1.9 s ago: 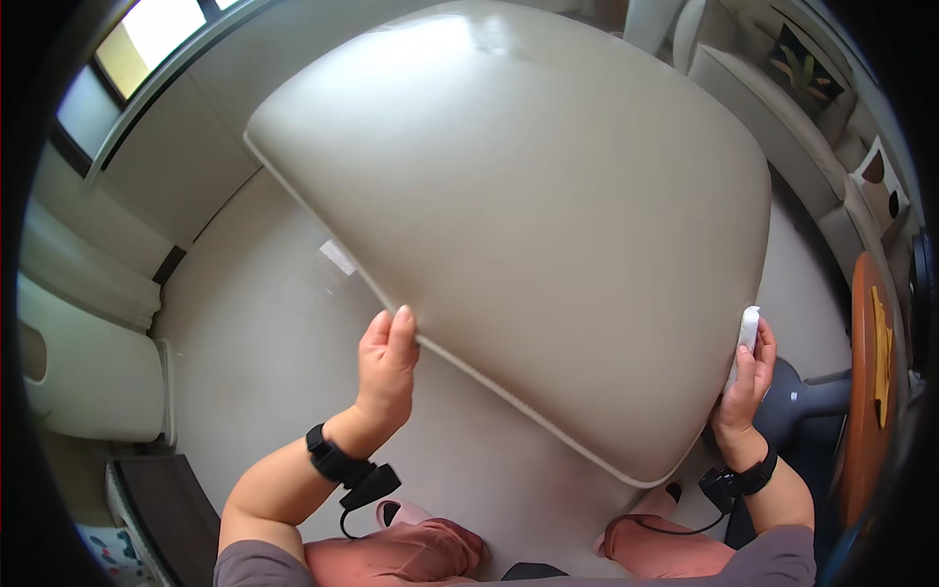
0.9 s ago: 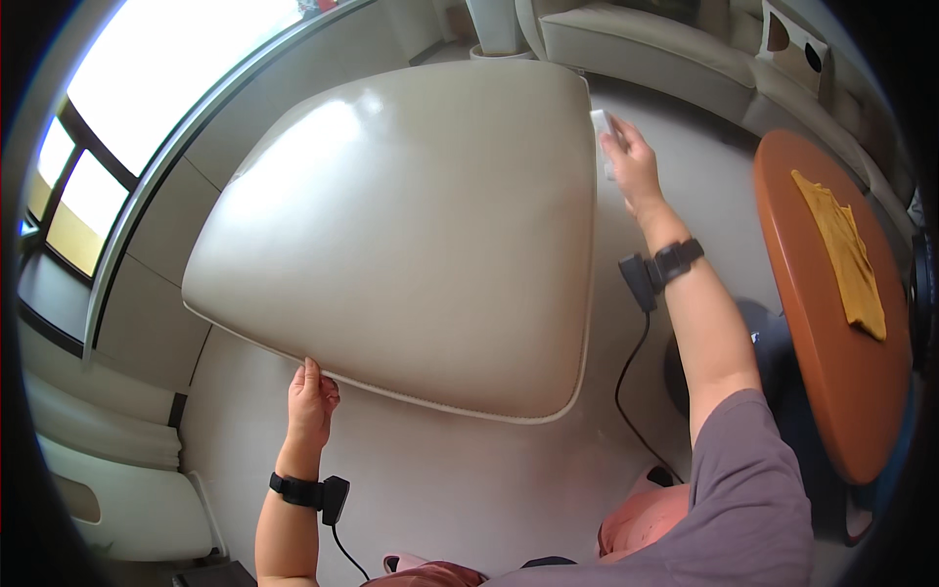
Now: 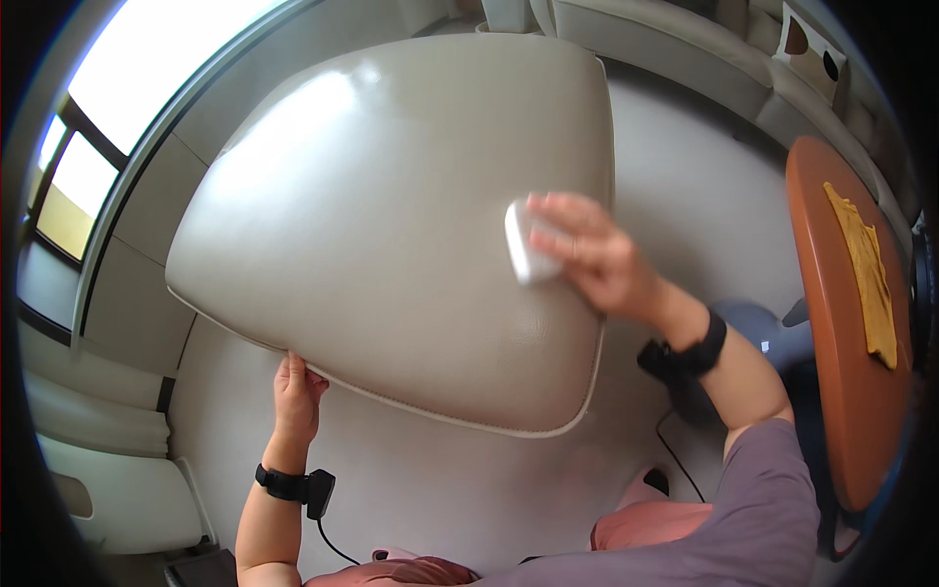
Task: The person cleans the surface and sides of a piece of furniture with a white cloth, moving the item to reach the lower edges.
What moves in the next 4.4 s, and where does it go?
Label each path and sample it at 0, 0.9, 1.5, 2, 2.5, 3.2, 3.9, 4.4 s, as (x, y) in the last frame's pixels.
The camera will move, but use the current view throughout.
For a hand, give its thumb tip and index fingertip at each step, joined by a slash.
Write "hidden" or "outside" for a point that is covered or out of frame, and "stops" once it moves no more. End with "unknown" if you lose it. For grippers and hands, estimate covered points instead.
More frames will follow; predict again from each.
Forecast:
folded white cloth: (530, 242) (548, 109) (495, 372) (368, 359) (526, 386) (541, 106) (482, 156) (410, 379)
left hand: (290, 347)/(309, 360) (313, 340)/(330, 355) (325, 337)/(345, 354) (331, 328)/(351, 343) (338, 331)/(357, 346) (332, 338)/(350, 354) (336, 380)/(348, 396) (328, 434)/(344, 439)
right hand: (559, 260)/(532, 239) (555, 133)/(533, 114) (533, 387)/(491, 380) (398, 361)/(370, 363) (561, 388)/(520, 396) (545, 121)/(536, 99) (513, 179)/(480, 163) (427, 404)/(401, 385)

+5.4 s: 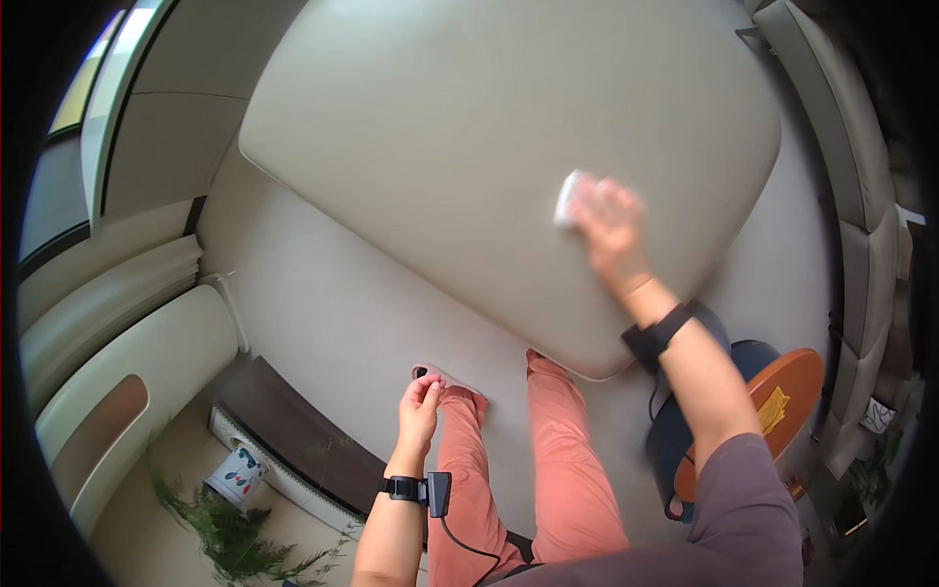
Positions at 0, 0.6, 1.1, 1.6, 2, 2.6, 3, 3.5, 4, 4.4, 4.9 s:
folded white cloth: (575, 201) (507, 276) (460, 265) (541, 109) (501, 247) (485, 260) (476, 256) (460, 269) (540, 98) (442, 206) (428, 229)
left hand: (434, 382)/(437, 375) (386, 193)/(341, 160) (406, 192)/(361, 142) (415, 186)/(367, 139) (417, 186)/(369, 139) unknown
right hand: (591, 227)/(578, 211) (521, 287)/(507, 271) (465, 268)/(454, 248) (541, 138)/(538, 114) (490, 269)/(478, 250) (477, 281)/(461, 262) (465, 275)/(452, 259) (465, 292)/(450, 270) (532, 129)/(529, 95) (464, 225)/(448, 196) (432, 253)/(416, 228)

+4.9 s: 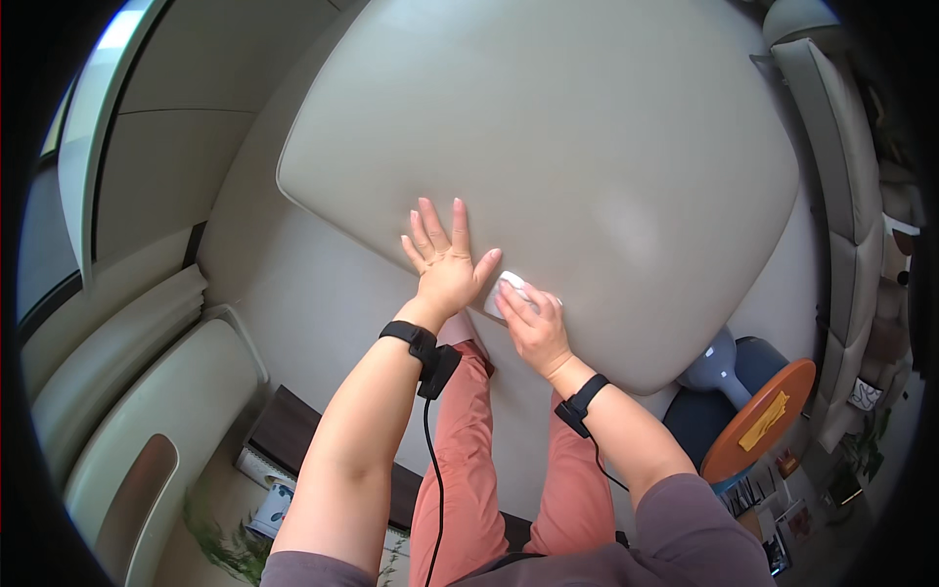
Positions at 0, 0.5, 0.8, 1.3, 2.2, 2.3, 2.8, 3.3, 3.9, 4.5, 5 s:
folded white cloth: (514, 291) (560, 147) (460, 286) (505, 194) (550, 110) (547, 106) (548, 187) (598, 183) (573, 179) (574, 186) (579, 91)
left hand: (493, 256)/(451, 200) (394, 156)/(319, 150) (392, 165)/(320, 161) unknown
right hand: (517, 312)/(504, 292) (557, 182)/(560, 152) (477, 299)/(467, 276) (507, 222)/(502, 190) (546, 140)/(549, 104) (546, 137)/(548, 102) (548, 216)/(544, 180) (624, 166)/(598, 150) (570, 205)/(578, 162) (570, 212)/(569, 163) (581, 115)/(568, 88)

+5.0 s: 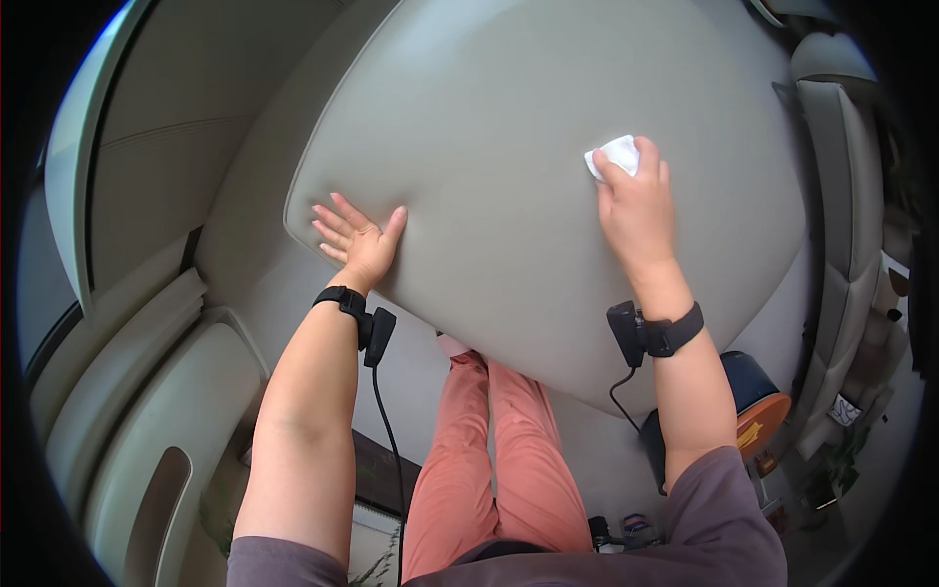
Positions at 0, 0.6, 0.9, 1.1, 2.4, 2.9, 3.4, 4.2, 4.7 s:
folded white cloth: (613, 158) (601, 188) (622, 153) (586, 239) (652, 229) (646, 210) (434, 260) (469, 296) (515, 284)
right hand: (610, 184)/(603, 155) (600, 210)/(591, 181) (612, 188)/(607, 154) (585, 259)/(579, 228) (627, 224)/(661, 205) (627, 214)/(666, 205) (439, 279)/(449, 258) (466, 312)/(484, 297) (514, 298)/(536, 289)

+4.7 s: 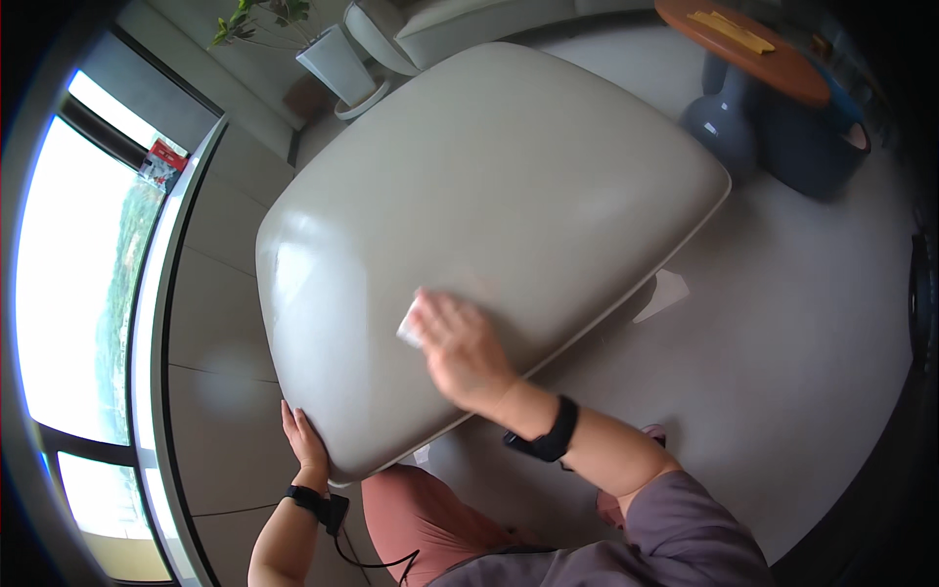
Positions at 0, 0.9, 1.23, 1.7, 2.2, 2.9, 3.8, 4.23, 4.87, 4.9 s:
folded white cloth: (415, 321) (427, 432) (536, 303) (352, 432) (432, 210) (415, 201) (375, 322) (344, 229) (317, 276) (315, 240)
left hand: (295, 409)/(284, 399) (293, 414)/(283, 399) (300, 413)/(288, 399) (316, 412)/(296, 400) (325, 404)/(301, 393) (335, 426)/(324, 417) (328, 423)/(322, 412) (322, 425)/(321, 417) (329, 416)/(326, 412) (335, 413)/(333, 410)
right hand: (444, 330)/(432, 302) (455, 445)/(431, 430) (534, 334)/(534, 296) (377, 431)/(356, 415) (450, 223)/(429, 202) (419, 218)/(409, 185) (383, 302)/(366, 284) (359, 232)/(343, 222) (330, 272)/(312, 272) (332, 250)/(317, 246)

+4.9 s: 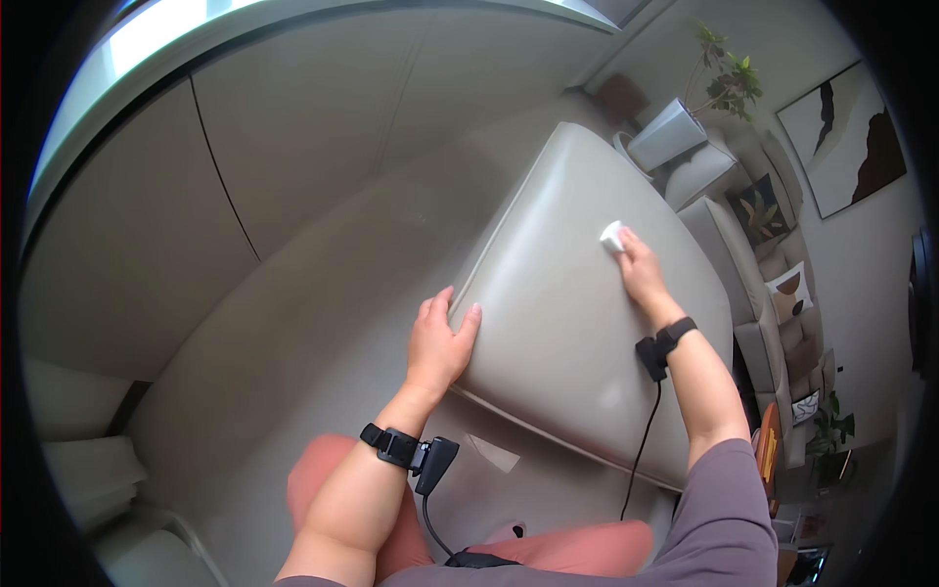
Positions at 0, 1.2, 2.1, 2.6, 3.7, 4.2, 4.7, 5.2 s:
folded white cloth: (615, 236) (501, 348) (539, 197) (529, 200) (453, 397) (474, 399) (510, 425) (437, 376)
left hand: (466, 311)/(441, 291) (455, 324)/(456, 329) (461, 319)/(464, 325) (465, 317)/(466, 325) (429, 307)/(434, 313) (427, 309)/(433, 312) (433, 315)/(437, 320) (398, 304)/(410, 303)
right hand: (610, 256)/(607, 237) (527, 350)/(504, 328) (546, 206)/(539, 191) (540, 207)/(529, 200) (479, 415)/(449, 394) (487, 417)/(460, 395) (515, 445)/(493, 427) (431, 406)/(419, 385)

